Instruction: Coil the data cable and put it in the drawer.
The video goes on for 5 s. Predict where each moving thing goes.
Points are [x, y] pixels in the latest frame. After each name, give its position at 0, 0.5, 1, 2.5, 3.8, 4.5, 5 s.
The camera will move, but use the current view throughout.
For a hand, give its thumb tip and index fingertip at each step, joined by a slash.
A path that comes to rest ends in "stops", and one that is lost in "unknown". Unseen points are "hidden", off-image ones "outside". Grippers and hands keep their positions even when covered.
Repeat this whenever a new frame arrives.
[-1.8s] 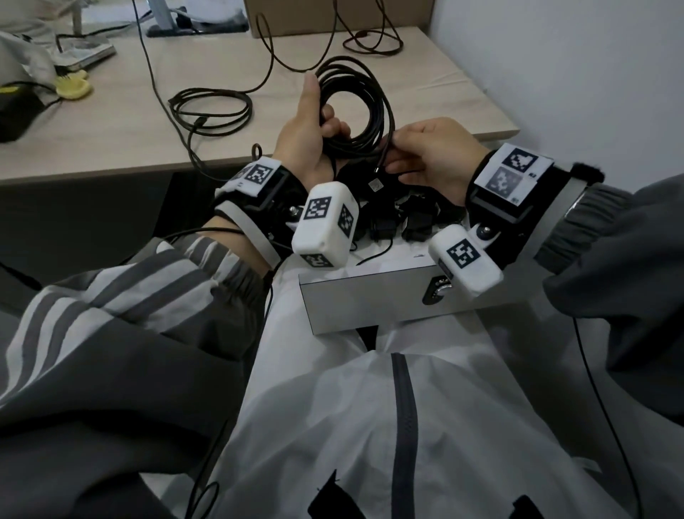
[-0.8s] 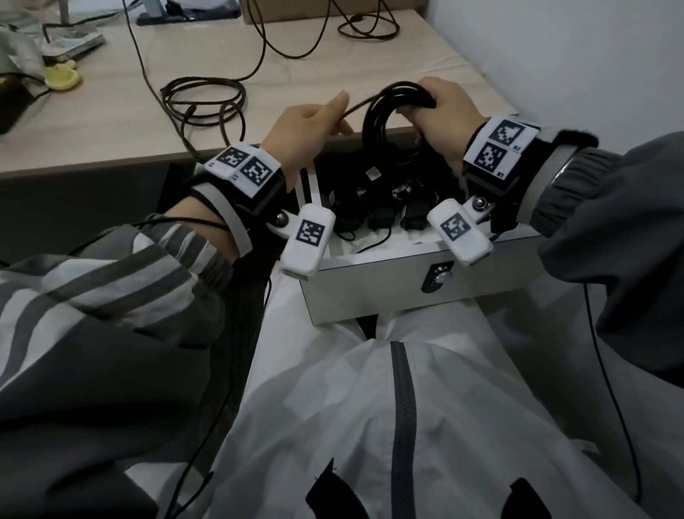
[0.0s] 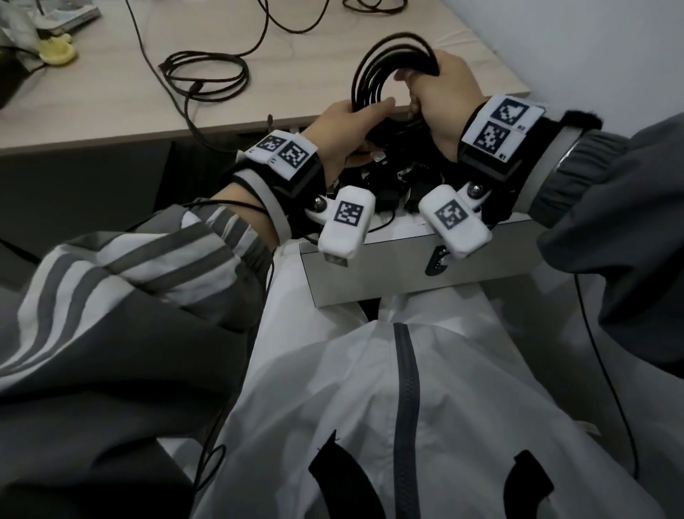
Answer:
thick black coiled data cable: [393, 86] [399, 82] [400, 65] [384, 156] [438, 52] [395, 60] [377, 54]
left hand: [394, 98]/[394, 115] [404, 166]/[394, 136] [407, 101]/[398, 122] [373, 136]/[362, 133] [332, 100]/[338, 125] [342, 13]/[358, 66] [361, 62]/[361, 63]
right hand: [408, 72]/[398, 76] [415, 77]/[404, 76] [414, 74]/[404, 72] [375, 140]/[369, 142] [468, 12]/[476, 32] [409, 11]/[415, 24] [389, 13]/[390, 25]

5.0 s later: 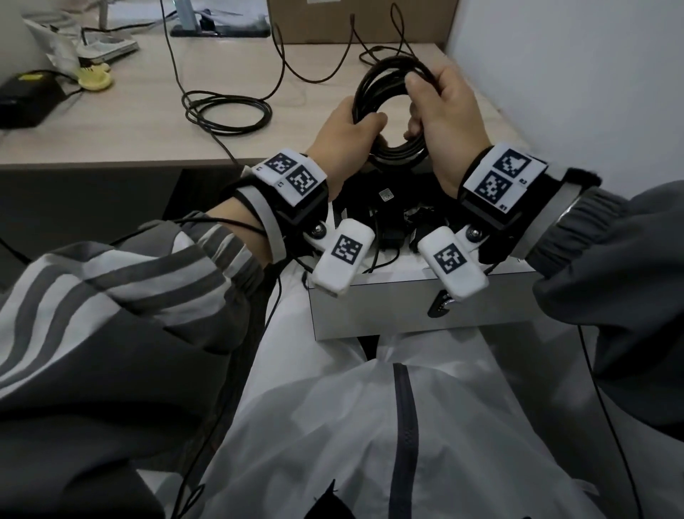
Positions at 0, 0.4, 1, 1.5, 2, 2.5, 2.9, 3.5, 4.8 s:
thick black coiled data cable: [395, 110] [398, 143] [389, 136] [396, 149] [385, 141] [399, 110] [400, 164] [399, 135] [408, 138]
left hand: [380, 116]/[379, 116] [376, 134]/[371, 143] [386, 140]/[380, 145] [394, 148]/[389, 144] [382, 151]/[378, 145] [384, 110]/[386, 113] [393, 147]/[395, 150] [396, 143]/[395, 151] [396, 132]/[394, 132]
right hand: [409, 78]/[409, 87] [390, 148]/[406, 90] [401, 121]/[403, 130] [392, 157]/[396, 126] [402, 134]/[407, 133] [404, 119]/[412, 126] [398, 158]/[405, 138] [422, 116]/[426, 118] [421, 128]/[431, 151]

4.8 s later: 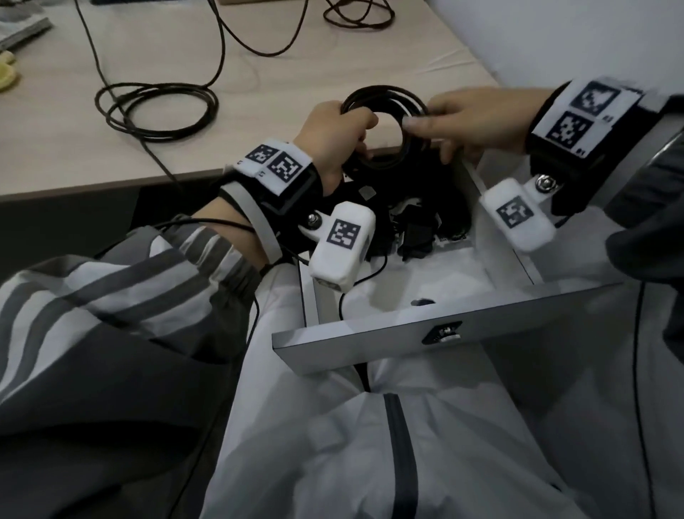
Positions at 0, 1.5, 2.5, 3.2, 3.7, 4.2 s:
thick black coiled data cable: [385, 131] [358, 94] [362, 89] [368, 95] [344, 86] [348, 82]
white zip tie: hidden hidden [391, 84] [362, 82] [361, 69] [358, 75]
left hand: [369, 123]/[366, 126] [351, 85]/[345, 83] [361, 69]/[356, 79] [334, 75]/[351, 79] [317, 51]/[336, 43] [317, 35]/[334, 42]
right hand: [400, 119]/[414, 144] [432, 98]/[434, 100] [398, 79]/[401, 98] [374, 91]/[365, 78] [389, 86]/[385, 71] [380, 58]/[376, 55]

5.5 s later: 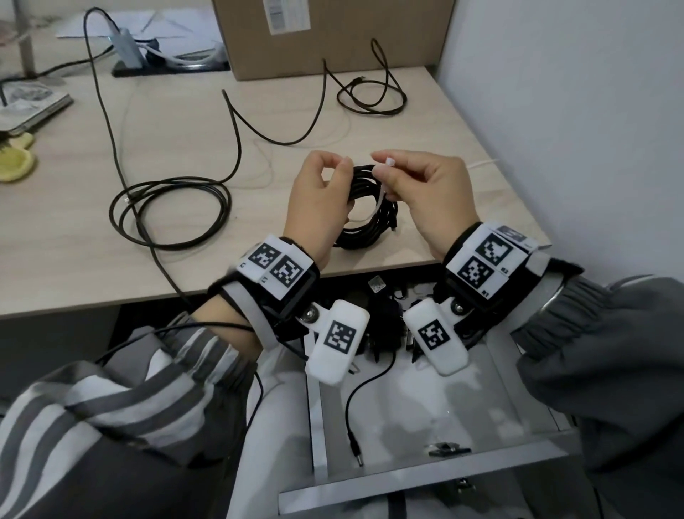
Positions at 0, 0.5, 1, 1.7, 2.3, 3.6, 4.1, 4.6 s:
thick black coiled data cable: [366, 207] [367, 209] [368, 211] [372, 213] [375, 212] [361, 201] [353, 199] [345, 203]
white zip tie: [381, 198] [376, 211] [385, 207] [388, 212] [409, 198] [375, 204] [374, 190] [374, 209]
left hand: [346, 156]/[348, 167] [360, 159]/[363, 166] [363, 162]/[366, 171] [366, 165]/[364, 180] [377, 165]/[386, 175] [331, 167]/[356, 166] [322, 159]/[333, 183] [315, 182]/[334, 187]
right hand: [375, 167]/[372, 155] [385, 170]/[366, 154] [381, 173]/[376, 160] [377, 176]/[376, 169] [410, 139]/[408, 144] [422, 183]/[417, 183] [405, 197]/[401, 200] [399, 211]/[389, 203]

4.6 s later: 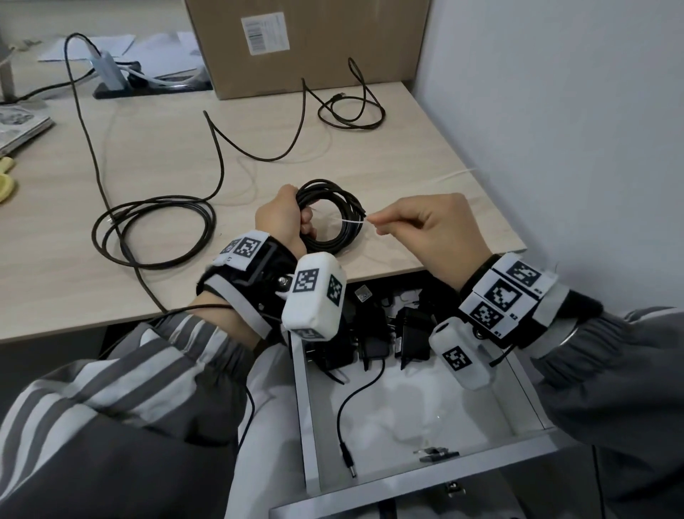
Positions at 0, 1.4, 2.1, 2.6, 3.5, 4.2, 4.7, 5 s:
thick black coiled data cable: [328, 216] hidden hidden hidden [388, 258] [372, 311] [397, 345] [425, 368]
white zip tie: [355, 222] [416, 197] [419, 201] [414, 208] [405, 210] [404, 259] [403, 296] [409, 313]
left hand: [297, 197]/[316, 201] [384, 220]/[388, 204] [383, 223]/[390, 204] [361, 236]/[377, 208] [428, 206]/[412, 207] [393, 269]/[394, 289] [403, 313]/[399, 324] [417, 335]/[422, 350]
right hand: [379, 222]/[369, 215] [421, 200]/[425, 185] [424, 202]/[427, 187] [421, 215]/[418, 202] [408, 209]/[406, 211] [479, 212]/[484, 221] [484, 276]/[473, 282] [475, 335]/[464, 334]

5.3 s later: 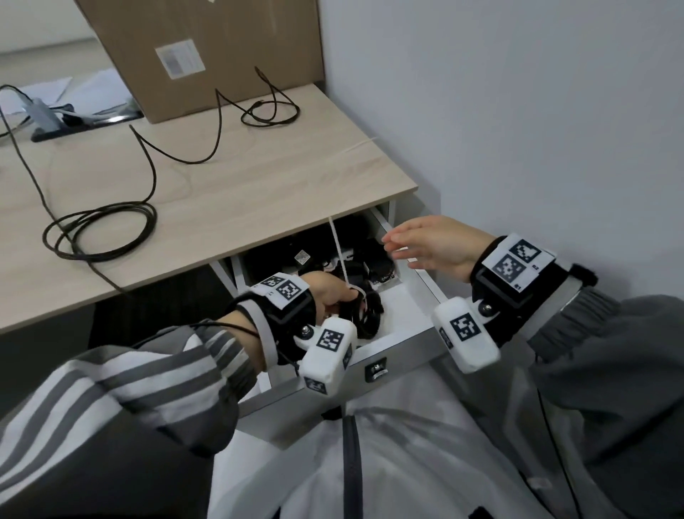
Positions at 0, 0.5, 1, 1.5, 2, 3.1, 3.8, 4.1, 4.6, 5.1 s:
thick black coiled data cable: [360, 311] [392, 320] stops
white zip tie: [339, 253] [366, 296] stops
thin black loosely looped data cable: [100, 230] [100, 230] [100, 230] [109, 223] [205, 216] [193, 212] [184, 167] [198, 156] [220, 192] [193, 148]
left hand: [353, 293]/[357, 302] [370, 292]/[367, 299] [196, 204]/[201, 194] [141, 239]/[138, 238] [209, 206]/[208, 209] [167, 159]/[184, 184] [114, 126]/[129, 149] [133, 132]/[145, 151] [219, 155]/[210, 176] [144, 117]/[153, 136]
right hand: [389, 238]/[383, 242] [389, 230]/[381, 234] [257, 180]/[250, 184] [186, 208]/[178, 210] [233, 209]/[231, 192] [221, 152]/[216, 140] [219, 128]/[226, 161] [217, 146]/[218, 159] [207, 149]/[219, 150] [220, 151]/[221, 150]

